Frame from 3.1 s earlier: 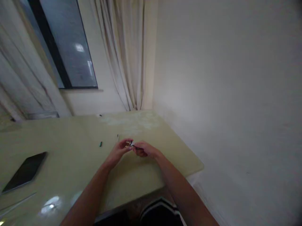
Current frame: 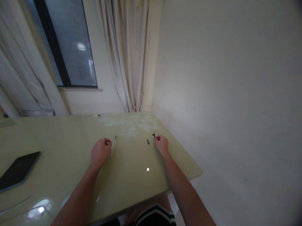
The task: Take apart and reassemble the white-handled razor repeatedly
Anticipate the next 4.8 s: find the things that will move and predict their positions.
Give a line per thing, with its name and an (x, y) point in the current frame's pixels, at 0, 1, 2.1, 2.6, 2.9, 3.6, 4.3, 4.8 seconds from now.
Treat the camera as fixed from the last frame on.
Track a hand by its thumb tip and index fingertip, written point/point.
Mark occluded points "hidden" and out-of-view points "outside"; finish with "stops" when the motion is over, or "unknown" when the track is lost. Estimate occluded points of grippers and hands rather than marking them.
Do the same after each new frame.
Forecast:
white-handled razor: (156, 138) (146, 140) (139, 146) (139, 147) (140, 146) (142, 145) stops
razor blade cartridge: hidden hidden hidden (130, 149) (132, 147) (134, 144) stops
left hand: (109, 141)/(109, 141) (102, 147)/(105, 142) (133, 144)/(130, 141) (132, 143)/(130, 141) (132, 143)/(131, 141) (133, 144)/(134, 140) (137, 147)/(134, 142) (135, 145)/(133, 143)
right hand: (156, 139)/(155, 138) (145, 142)/(144, 140) (128, 153)/(134, 145) (131, 153)/(134, 146) (131, 153)/(135, 145) (134, 150)/(136, 144) (136, 143)/(138, 144) (135, 144)/(137, 146)

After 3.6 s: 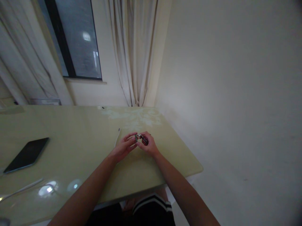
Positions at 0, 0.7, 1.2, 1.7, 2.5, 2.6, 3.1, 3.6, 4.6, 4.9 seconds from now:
left hand: (136, 138)/(136, 134) (140, 140)/(137, 135) (138, 139)/(136, 136) (139, 140)/(139, 135) (140, 142)/(138, 136) (139, 141)/(138, 135) (135, 140)/(137, 133) stops
right hand: (136, 143)/(139, 137) (138, 136)/(141, 138) (137, 138)/(140, 140) (138, 138)/(140, 140) (141, 136)/(140, 140) (144, 133)/(139, 138) (140, 138)/(138, 143) (139, 138)/(138, 144) (138, 139)/(140, 148) (139, 138)/(140, 147)

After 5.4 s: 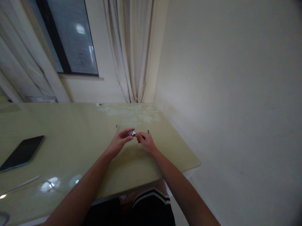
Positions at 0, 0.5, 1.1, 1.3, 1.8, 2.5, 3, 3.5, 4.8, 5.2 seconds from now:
white-handled razor: (139, 136) (140, 136) (147, 130) (159, 126) (156, 130) (155, 131) (156, 135) stops
razor blade cartridge: (149, 132) (149, 132) (149, 132) (149, 132) (149, 132) (149, 132) (146, 133) (124, 134) (115, 130) (115, 130)
razor blade cartridge: (132, 133) (133, 134) (141, 125) (156, 123) (153, 127) stops
white toothbrush: (115, 134) (115, 134) (115, 134) (115, 134) (118, 133) (160, 131) (166, 124) (128, 124) (123, 135) (124, 135)
left hand: (134, 137)/(134, 130) (135, 139)/(135, 130) (129, 133)/(126, 127) (118, 132)/(114, 133) (118, 135)/(116, 139) (144, 134)/(144, 136) (146, 136)/(145, 133) (127, 137)/(125, 131) (117, 133)/(119, 128) (117, 133)/(119, 128)
right hand: (136, 134)/(138, 142) (135, 135)/(134, 140) (144, 129)/(143, 131) (155, 125)/(155, 126) (154, 130)/(155, 132) (158, 122)/(154, 129) (161, 122)/(157, 129) (126, 130)/(127, 134) (127, 135)/(126, 142) (127, 134)/(129, 141)

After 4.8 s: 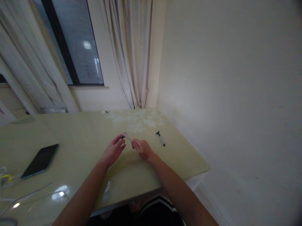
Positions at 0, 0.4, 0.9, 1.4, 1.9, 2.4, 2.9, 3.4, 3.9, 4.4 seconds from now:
razor blade cartridge: (122, 137) (122, 136) (131, 142) (132, 141) (135, 144) (126, 138) stops
white toothbrush: (132, 141) (133, 140) (138, 135) (138, 135) (139, 135) (138, 139) (134, 141) stops
left hand: (124, 139)/(125, 134) (124, 139)/(125, 134) (134, 144)/(131, 136) (135, 144)/(132, 137) (136, 146)/(135, 139) (129, 140)/(128, 134) (128, 139)/(127, 133) stops
right hand: (133, 141)/(133, 148) (133, 140)/(135, 147) (133, 139)/(134, 143) (133, 140)/(135, 142) (134, 139)/(136, 142) (136, 137)/(137, 146) stops

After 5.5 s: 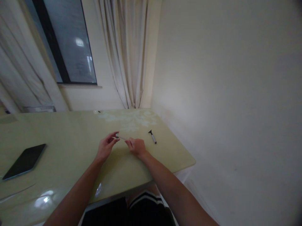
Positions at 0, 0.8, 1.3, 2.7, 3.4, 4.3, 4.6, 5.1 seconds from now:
razor blade cartridge: (117, 136) (118, 135) (116, 135) (118, 136) (118, 136) (126, 142) (128, 144) (138, 143)
white toothbrush: (126, 140) (127, 137) (126, 137) (127, 138) (126, 141) (131, 135) (143, 129) (153, 132)
left hand: (119, 138)/(118, 132) (120, 138)/(119, 132) (118, 138)/(118, 132) (120, 138)/(119, 132) (120, 138)/(119, 133) (127, 144)/(128, 138) (129, 147)/(130, 140) (135, 144)/(138, 141)
right hand: (126, 139)/(130, 142) (125, 140)/(130, 142) (126, 139)/(130, 142) (127, 139)/(131, 142) (126, 141)/(130, 143) (126, 140)/(128, 143) (141, 133)/(141, 136) (153, 137)/(153, 137)

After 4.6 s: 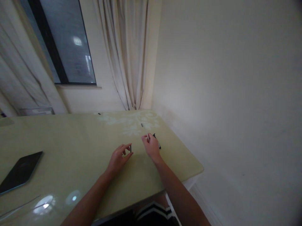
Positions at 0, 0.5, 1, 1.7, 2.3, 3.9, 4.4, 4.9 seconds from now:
razor blade cartridge: (131, 149) (141, 147) (144, 143) (148, 138) hidden (145, 138) stops
white toothbrush: (146, 132) (156, 135) (158, 130) (159, 132) (159, 133) (160, 135) (160, 134) (160, 137)
left hand: (132, 152)/(132, 144) (138, 148)/(140, 145) unknown
right hand: (144, 137)/(144, 140) (156, 140)/(156, 140) (156, 133)/(156, 135) (159, 135)/(157, 137) (160, 137)/(158, 136) (161, 137)/(160, 135) (161, 137)/(159, 135) (166, 129)/(164, 130)

